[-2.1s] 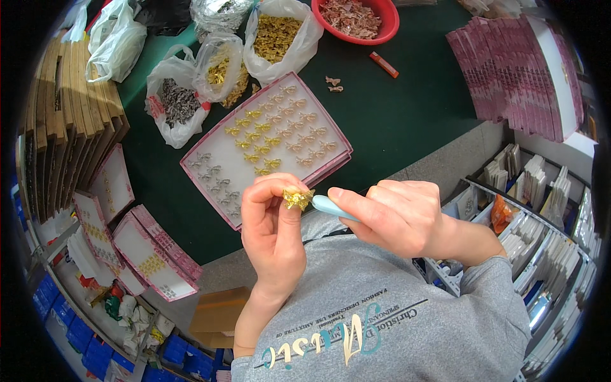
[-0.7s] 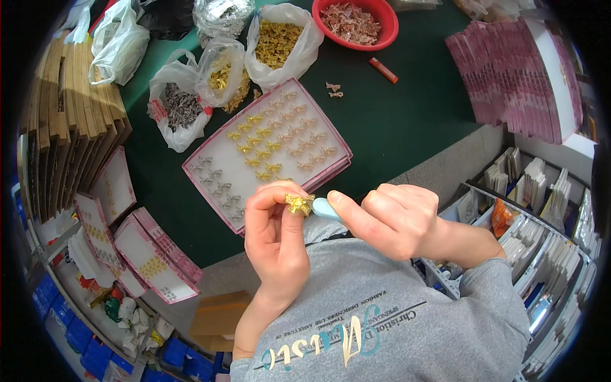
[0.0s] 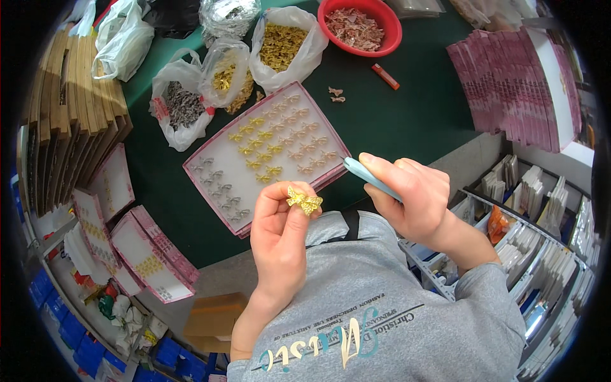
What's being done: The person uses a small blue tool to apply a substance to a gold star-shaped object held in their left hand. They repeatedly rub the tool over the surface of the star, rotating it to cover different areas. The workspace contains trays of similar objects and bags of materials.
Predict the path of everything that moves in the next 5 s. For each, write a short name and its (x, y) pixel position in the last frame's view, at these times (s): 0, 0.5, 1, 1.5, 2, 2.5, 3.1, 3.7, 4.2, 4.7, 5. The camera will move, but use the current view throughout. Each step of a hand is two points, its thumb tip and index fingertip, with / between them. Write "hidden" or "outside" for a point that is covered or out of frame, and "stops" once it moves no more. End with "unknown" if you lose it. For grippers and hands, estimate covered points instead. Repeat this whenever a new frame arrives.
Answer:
gold bow-shaped ornament: (305, 201) (280, 196) (266, 190) (268, 180) (275, 168) (295, 168) (292, 164) (294, 161) (297, 155) (300, 148) (303, 145)
light blue utility knife: (374, 180) (324, 190) (319, 131) (321, 123) (325, 123) (325, 121) (324, 130) (330, 129) (351, 122) (376, 118) (376, 118)
left hand: (303, 203)/(300, 189) (289, 200)/(280, 184) (267, 192)/(259, 178) (267, 185)/(256, 167) (273, 176)/(267, 154) (289, 174)/(284, 155) (280, 169)/(289, 148) (285, 163)/(295, 145) (285, 157)/(289, 139) (291, 153)/(292, 133) (295, 152)/(300, 133)
right hand: (367, 184)/(371, 156) (331, 208)/(301, 191) (296, 193)/(288, 162) (300, 182)/(292, 155) (303, 178)/(301, 155) (318, 169)/(314, 158) (316, 173)/(310, 164) (317, 172)/(312, 163) (343, 144)/(334, 120) (381, 83)/(389, 73) (379, 79)/(384, 76)

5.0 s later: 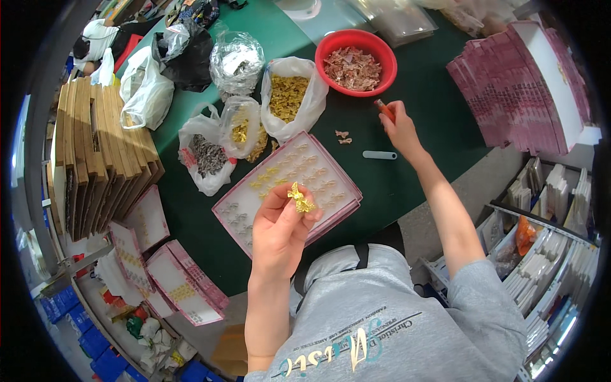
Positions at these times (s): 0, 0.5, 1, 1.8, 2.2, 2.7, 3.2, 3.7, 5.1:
gold bow-shaped ornament: (300, 199) (296, 201) (297, 210) (301, 210) (292, 205) (296, 206) (304, 202) (303, 211) (286, 235)
light blue utility knife: (380, 155) (380, 155) (380, 155) (380, 155) (380, 155) (380, 155) (380, 155) (380, 155) (316, 240)
orange lighter: (385, 110) (355, 183) (342, 209) (330, 207) (326, 205) (323, 205) (329, 199) (403, 123) (408, 134)
left hand: (294, 205)/(297, 189) (293, 208)/(293, 191) (295, 212)/(294, 200) (292, 215)/(291, 208) (283, 209)/(280, 197) (289, 211)/(286, 195) (296, 207)/(292, 193) (299, 212)/(299, 199) (288, 233)/(278, 226)
right hand: (381, 116)/(386, 111) (355, 192)/(341, 186) (343, 202)/(344, 219) (330, 200)/(340, 211) (327, 200)/(340, 210) (325, 198)/(342, 209) (333, 188)/(347, 198) (402, 128)/(409, 116) (341, 250)/(325, 245)

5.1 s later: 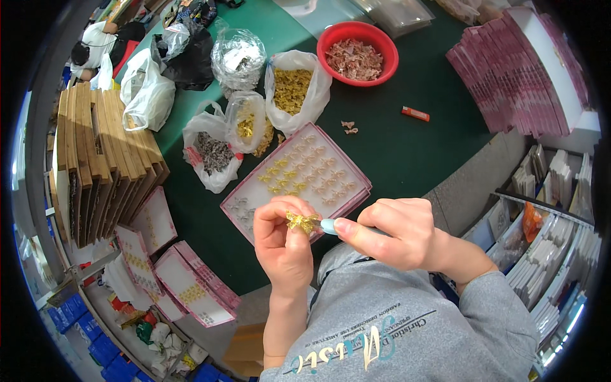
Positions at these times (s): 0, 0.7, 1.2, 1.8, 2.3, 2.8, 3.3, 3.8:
light blue utility knife: (331, 226) (334, 225) (334, 225) (336, 224) (357, 224) (338, 228) stops

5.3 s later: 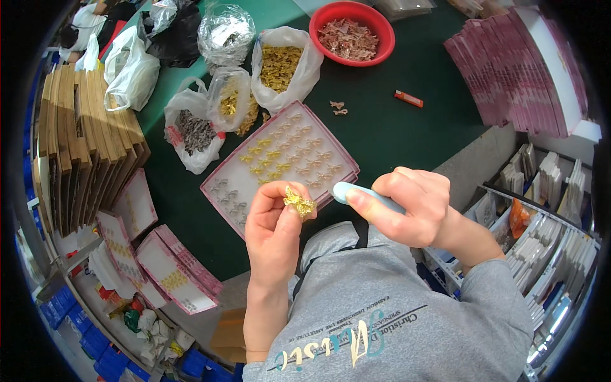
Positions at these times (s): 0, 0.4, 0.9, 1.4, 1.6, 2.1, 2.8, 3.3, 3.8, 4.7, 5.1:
gold bow-shaped ornament: (299, 202) (301, 203) (302, 204) (301, 206) (303, 206) (305, 210) (312, 206) (316, 204) (363, 193) (332, 191) (333, 188)
light blue utility knife: (369, 197) (330, 212) (330, 211) (330, 214) (330, 212) (333, 215) (360, 214) (358, 175) (430, 177) (369, 210) (365, 201)
left hand: (296, 206)/(294, 191) (298, 209)/(293, 192) (300, 208)/(295, 194) (299, 209)/(293, 196) (301, 210)/(295, 196) (304, 212)/(300, 201) (309, 211)/(308, 196) (315, 207)/(309, 193) (360, 196)/(357, 184) (335, 192)/(323, 181) (336, 191)/(324, 182)
right hand: (363, 205)/(354, 198) (358, 220)/(343, 209) (359, 220)/(342, 206) (362, 223)/(344, 209) (361, 222)/(343, 207) (360, 222)/(345, 208) (364, 218)/(351, 220) (360, 202)/(342, 178) (394, 207)/(409, 188) (375, 219)/(386, 196) (386, 214)/(380, 190)

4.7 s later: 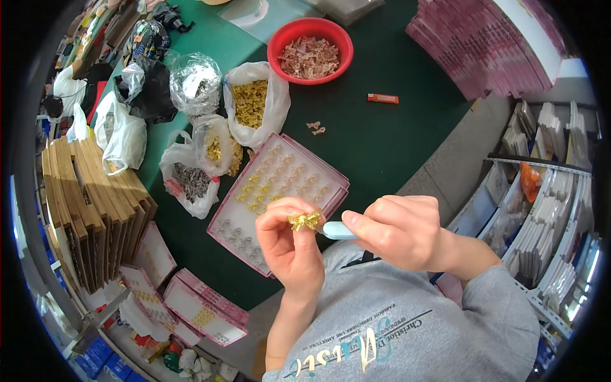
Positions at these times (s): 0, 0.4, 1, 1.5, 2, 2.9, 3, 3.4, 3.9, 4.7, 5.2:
light blue utility knife: (344, 231) (338, 223) (344, 218) (336, 221) stops
right hand: (355, 235)/(353, 217) (363, 230)/(347, 211) (364, 225)/(350, 204) (354, 226)/(346, 205) (358, 225)/(345, 204) (363, 229)/(345, 204) stops

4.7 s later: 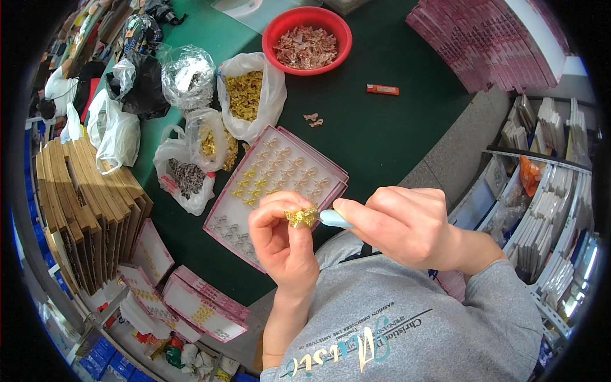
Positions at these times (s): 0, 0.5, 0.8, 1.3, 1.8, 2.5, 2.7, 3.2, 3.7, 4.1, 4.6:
light blue utility knife: (337, 219) (337, 219) (338, 219) (339, 216) (369, 195) (344, 223) (339, 221) (336, 219) (336, 218) (338, 215) (367, 206)
right hand: (367, 226)/(348, 205) (366, 225)/(349, 205) (367, 225)/(350, 204) (375, 225)/(353, 202) (371, 204)/(357, 188) (364, 228)/(352, 206) (370, 229)/(348, 208) (359, 228)/(347, 205) (368, 227)/(348, 206) (374, 226)/(348, 205) (369, 214)/(350, 199)

